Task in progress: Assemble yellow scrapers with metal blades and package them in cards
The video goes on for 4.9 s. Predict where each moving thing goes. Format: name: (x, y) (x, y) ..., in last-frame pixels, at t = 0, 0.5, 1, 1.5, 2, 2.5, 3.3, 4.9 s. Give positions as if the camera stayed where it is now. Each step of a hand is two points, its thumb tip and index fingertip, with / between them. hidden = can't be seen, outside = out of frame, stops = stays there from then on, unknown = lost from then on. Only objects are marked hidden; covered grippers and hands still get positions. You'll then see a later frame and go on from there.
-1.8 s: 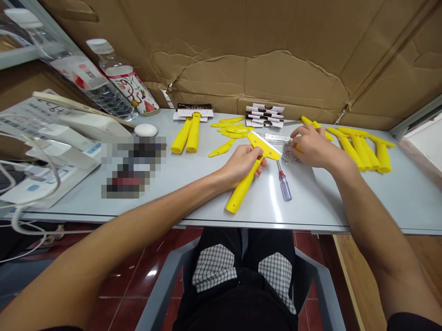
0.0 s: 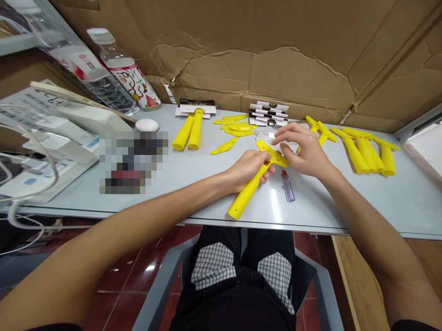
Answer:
yellow scraper with metal blade: (256, 179) (246, 164) (247, 165) (251, 169) (252, 175) (253, 176) (250, 174) (244, 157)
small screwdriver with clear purple handle: (286, 182) (287, 180) (284, 179) (280, 177) (280, 177) (280, 177) (280, 177) (320, 177)
left hand: (270, 158)/(272, 161) (258, 141)/(258, 140) (260, 141)/(259, 142) (262, 148)/(265, 152) (265, 149)/(267, 156) (265, 151)/(268, 158) (265, 150)/(266, 154) (253, 134)/(254, 136)
right hand: (282, 146)/(272, 148) (291, 213)/(287, 209) unknown

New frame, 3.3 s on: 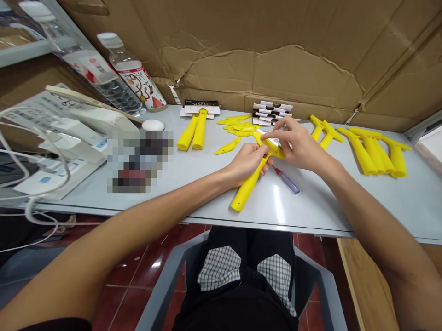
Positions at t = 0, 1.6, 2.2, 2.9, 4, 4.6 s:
yellow scraper with metal blade: (253, 174) (247, 157) (241, 146) (247, 160) (252, 168) (252, 164)
small screwdriver with clear purple handle: (284, 177) (325, 178) stops
left hand: (269, 151)/(270, 154) (257, 134)/(257, 136) (248, 115)/(244, 122) (259, 136)/(257, 138) (271, 142)/(261, 133) (273, 153)/(268, 124)
right hand: (279, 142)/(261, 140) (326, 180)/(327, 181) (284, 141)/(280, 145) (300, 154)/(293, 156) (273, 150)/(271, 151) (270, 147)/(276, 152)

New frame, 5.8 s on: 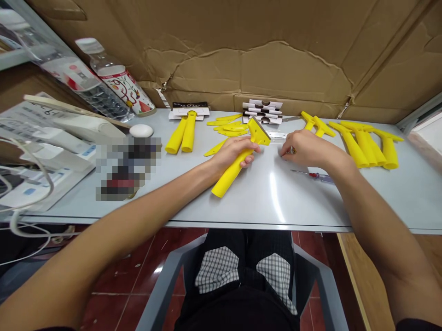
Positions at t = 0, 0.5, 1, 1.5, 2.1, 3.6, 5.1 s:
small screwdriver with clear purple handle: (316, 176) (316, 176) (316, 176) (316, 176) (316, 176) (286, 126) (286, 144)
left hand: (261, 146)/(256, 146) (256, 153)/(243, 147) (257, 150)/(250, 146) (257, 151)/(254, 150) (256, 150)/(253, 147) (246, 137)/(241, 136) (256, 150)/(252, 151)
right hand: (286, 158)/(282, 161) (285, 154)/(284, 157) (278, 139)/(278, 143) (272, 143)/(272, 146) (269, 141)/(270, 143) (288, 129)/(288, 127) (290, 150)/(280, 145)

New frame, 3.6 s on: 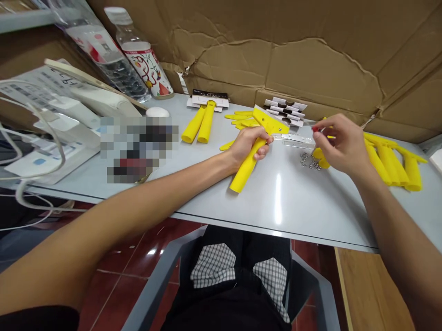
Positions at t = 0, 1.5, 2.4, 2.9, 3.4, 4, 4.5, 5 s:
yellow scraper with metal blade: (253, 154) (259, 167) stops
small screwdriver with clear purple handle: (318, 131) (314, 153) (321, 145) (322, 147) (319, 145) stops
left hand: (269, 136)/(263, 134) (277, 152)/(273, 152) stops
right hand: (313, 134)/(313, 132) (312, 157)/(304, 151) (323, 145)/(326, 146) (317, 148)/(325, 148) (324, 148)/(318, 148) (321, 148)/(325, 150) (320, 148)/(326, 148) (319, 150)/(321, 149)

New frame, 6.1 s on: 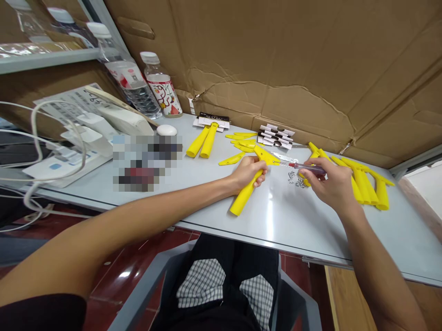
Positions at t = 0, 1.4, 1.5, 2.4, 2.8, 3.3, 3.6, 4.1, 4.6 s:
right hand: (301, 169)/(305, 168) (302, 173)/(305, 169) (301, 171)/(306, 169) (309, 168)/(313, 174) (304, 170)/(310, 173) (301, 172)/(303, 174) (302, 174)/(304, 171) (302, 172)/(306, 170) (301, 169)/(308, 173)

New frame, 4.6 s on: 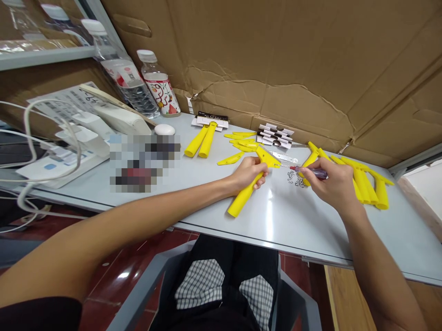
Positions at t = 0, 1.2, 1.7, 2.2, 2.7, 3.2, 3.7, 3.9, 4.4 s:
yellow scraper with metal blade: (251, 183) (251, 182) (251, 180) (252, 180) (253, 176) stops
small screwdriver with clear purple handle: (302, 170) (298, 177) (303, 175) (293, 189) (293, 191) (299, 199) stops
left hand: (269, 171)/(265, 171) (269, 171)/(266, 171) (268, 165)/(264, 166) (269, 165)/(265, 167) (261, 154)/(265, 160) (277, 165)/(267, 147) (269, 158)/(266, 155) stops
right hand: (300, 168)/(308, 173) (295, 178)/(291, 176) (304, 176)/(304, 175) (295, 192)/(294, 192) (292, 189)/(296, 189) (294, 193)/(292, 192) (297, 180)/(297, 181) (291, 193)/(290, 190) (298, 180)/(295, 182)

